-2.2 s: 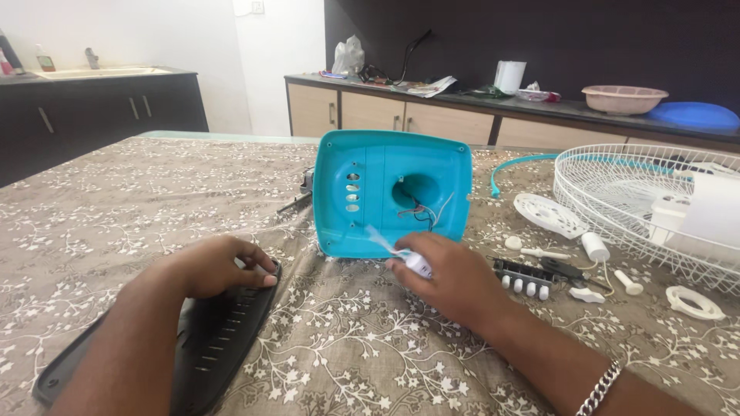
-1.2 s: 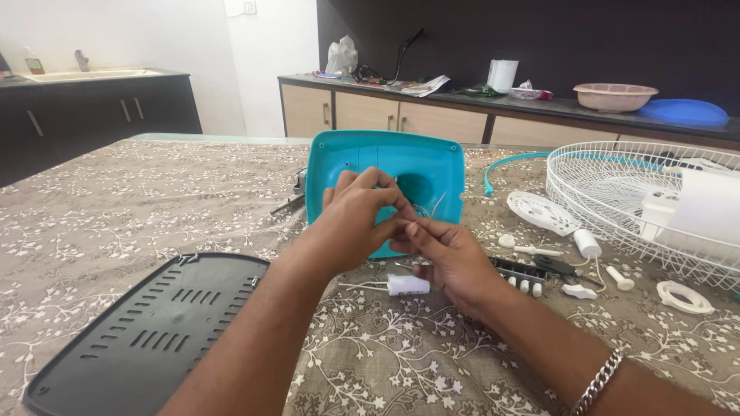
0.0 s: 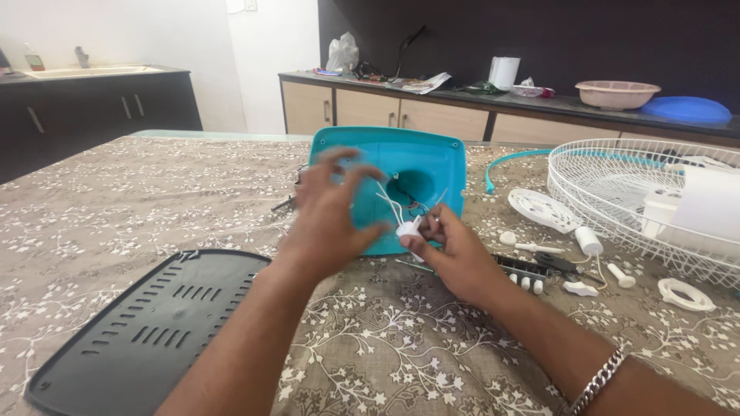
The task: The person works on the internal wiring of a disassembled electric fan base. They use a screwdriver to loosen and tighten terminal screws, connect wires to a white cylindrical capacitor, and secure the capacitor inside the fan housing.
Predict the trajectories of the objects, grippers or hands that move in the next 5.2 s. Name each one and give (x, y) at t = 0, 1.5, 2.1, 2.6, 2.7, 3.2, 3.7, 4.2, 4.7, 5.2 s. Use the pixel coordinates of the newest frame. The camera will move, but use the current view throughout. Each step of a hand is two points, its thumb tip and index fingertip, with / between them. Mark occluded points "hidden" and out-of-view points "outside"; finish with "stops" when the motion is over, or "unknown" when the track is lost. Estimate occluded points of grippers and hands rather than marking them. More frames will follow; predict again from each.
white cylindrical capacitor: (409, 235) (407, 171) (387, 192) stops
small metal screw: (437, 220) (446, 158) (427, 182) (414, 198) (413, 199) (407, 207) (411, 187) (396, 182) (389, 180) hidden
left hand: (380, 232)/(376, 179) (418, 185)/(403, 154) (399, 189)/(380, 172) (395, 189)/(383, 184) (393, 189)/(381, 185) (393, 189)/(384, 183) (389, 189)/(381, 180) stops
right hand: (406, 240)/(423, 234) (411, 166)/(434, 168) (427, 189)/(417, 187) (422, 202)/(416, 193) (423, 204)/(416, 197) (412, 212)/(407, 202) (416, 191)/(409, 184) (401, 184)/(397, 181) (394, 182)/(392, 180) (392, 180)/(390, 171)

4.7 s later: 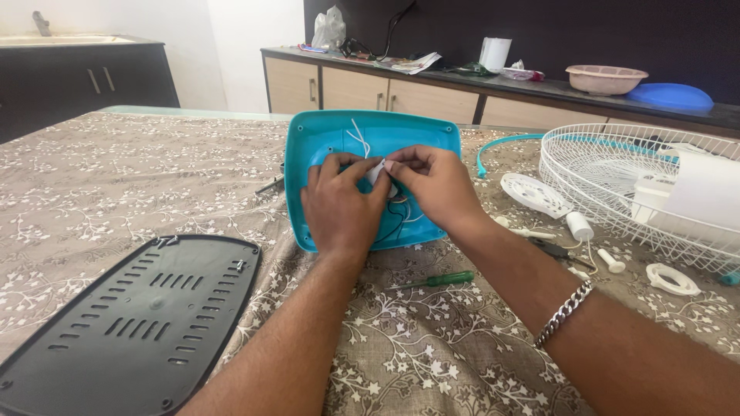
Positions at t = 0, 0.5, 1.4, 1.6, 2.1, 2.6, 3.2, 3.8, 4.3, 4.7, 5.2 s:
white cylindrical capacitor: (382, 178) (381, 178) (388, 179) (390, 180) (387, 175) (400, 184) (396, 180) stops
green-handled screwdriver: (437, 281) (437, 281) (437, 281) (437, 281) (437, 281) (437, 281) (438, 278) (439, 206) (448, 131) (419, 164) (422, 163)
left hand: (385, 173)/(376, 162) (383, 173)/(374, 160) (360, 176)/(326, 153) (360, 167)/(323, 144) (393, 179)/(385, 145) (395, 172)/(391, 162) (396, 168)/(385, 155) (391, 166)/(385, 158) (393, 168)/(385, 160) (391, 169)/(384, 160) (395, 173)/(388, 159)
right hand: (390, 165)/(387, 163) (387, 163)/(385, 153) (394, 164)/(390, 158) (395, 164)/(391, 157) (399, 163)/(399, 159) (408, 163)/(411, 162) (427, 302)/(415, 276) (444, 214)/(435, 195) (449, 134)/(450, 121) (419, 172)/(419, 155) (421, 173)/(422, 155)

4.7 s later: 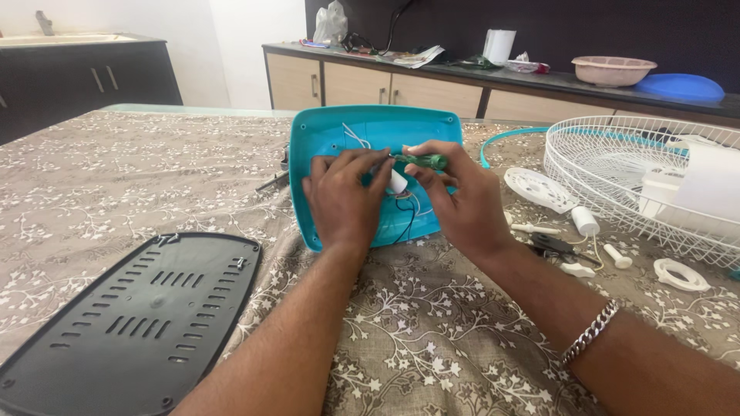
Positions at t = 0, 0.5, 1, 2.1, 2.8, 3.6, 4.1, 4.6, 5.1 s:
green-handled screwdriver: (419, 161) (422, 160) (420, 162) (398, 157) (399, 162) (417, 158) (420, 145) (409, 164) (410, 162)
left hand: (391, 166)/(384, 157) (395, 170)/(388, 156) (391, 168)/(383, 160) (389, 169)/(382, 156) (320, 151)/(281, 130) (359, 160)/(339, 134) (393, 172)/(383, 158) (385, 167)/(379, 159) (385, 166)/(378, 159)
right hand: (419, 169)/(419, 151) (422, 170)/(422, 151) (416, 171)/(418, 154) (406, 170)/(396, 143) (408, 175)/(400, 166) (412, 167)/(421, 139) (422, 152)/(431, 114) (409, 175)/(412, 153) (415, 170)/(413, 153)

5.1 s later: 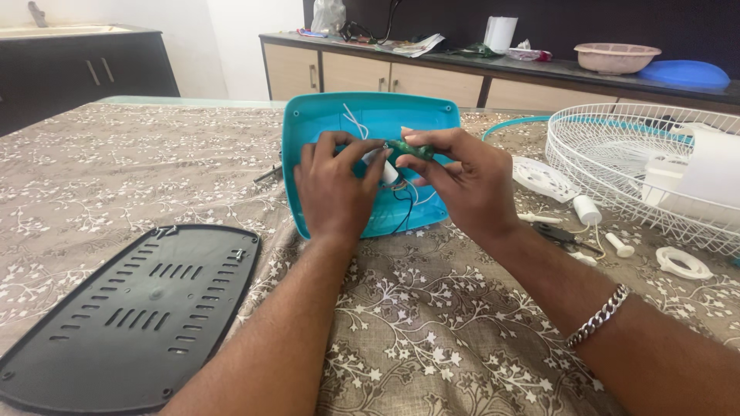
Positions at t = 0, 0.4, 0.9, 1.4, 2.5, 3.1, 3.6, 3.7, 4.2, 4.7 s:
left hand: (384, 155)/(377, 147) (386, 155)/(376, 147) (386, 157)/(379, 147) (387, 158)/(378, 147) (383, 157)/(376, 147) (387, 159)/(377, 145) (386, 157)/(381, 145) (385, 159)/(380, 144) (386, 157)/(379, 149) (377, 154)/(376, 127)
right hand: (415, 158)/(412, 140) (417, 166)/(416, 146) (415, 167)/(416, 148) (414, 165)/(413, 129) (396, 182)/(391, 148) (403, 172)/(391, 144) (404, 166)/(402, 135) (404, 167)/(398, 143) (398, 162)/(389, 117) (405, 166)/(387, 132)

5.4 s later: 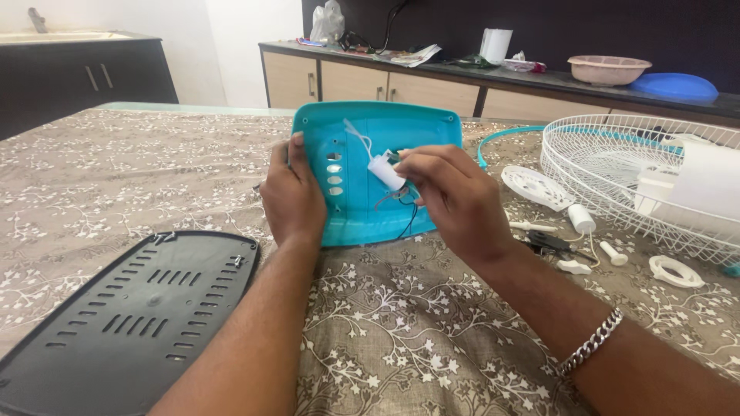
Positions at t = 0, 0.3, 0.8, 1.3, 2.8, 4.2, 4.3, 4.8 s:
green-handled screwdriver: (399, 158) (414, 170) (443, 165) (450, 155) (427, 172) (410, 172) stops
teal fan base housing: (376, 173) (383, 171) (393, 169) (405, 171) (382, 174) stops
small metal screw: hidden (394, 149) (406, 148) (419, 150) (395, 155) hidden hidden hidden
left hand: (297, 133)/(304, 146) (305, 134)/(307, 143) (322, 137)/(324, 146) (328, 135)/(327, 140) (396, 167)/(388, 156) (396, 165)/(388, 157) (400, 174)/(389, 155) (395, 165)/(389, 158)
right hand: (411, 171)/(401, 163) (400, 182)/(413, 171) (441, 175)/(446, 158) (444, 153)/(451, 150) (420, 182)/(422, 159) (412, 180)/(397, 152) (404, 182)/(397, 148) (418, 179)/(405, 150)

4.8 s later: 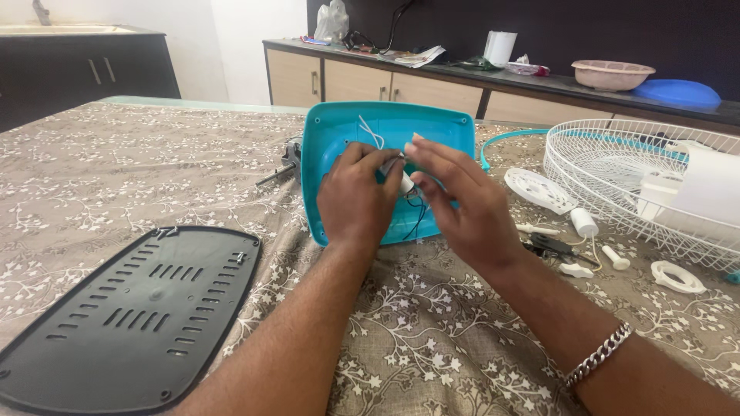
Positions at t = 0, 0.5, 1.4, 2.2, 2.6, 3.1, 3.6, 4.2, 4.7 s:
green-handled screwdriver: (412, 168) (409, 163) hidden (431, 166) (425, 161) (435, 158) (444, 165) (429, 157) (423, 159)
small metal screw: hidden hidden hidden (393, 154) (406, 153) stops
left hand: (400, 164)/(394, 157) (399, 165)/(393, 157) (398, 165)/(392, 156) (327, 118)/(277, 105) (327, 123)/(325, 129) (335, 124)/(331, 134) (343, 125)/(336, 132) (343, 125)/(334, 133) (340, 125)/(330, 135)
right hand: (424, 178)/(412, 150) (420, 181)/(406, 138) (416, 183)/(409, 154) (423, 172)/(431, 158) (436, 169)/(443, 181) (439, 167)/(445, 170) (444, 161)/(437, 179) (429, 157)/(428, 181) (425, 164)/(433, 177)

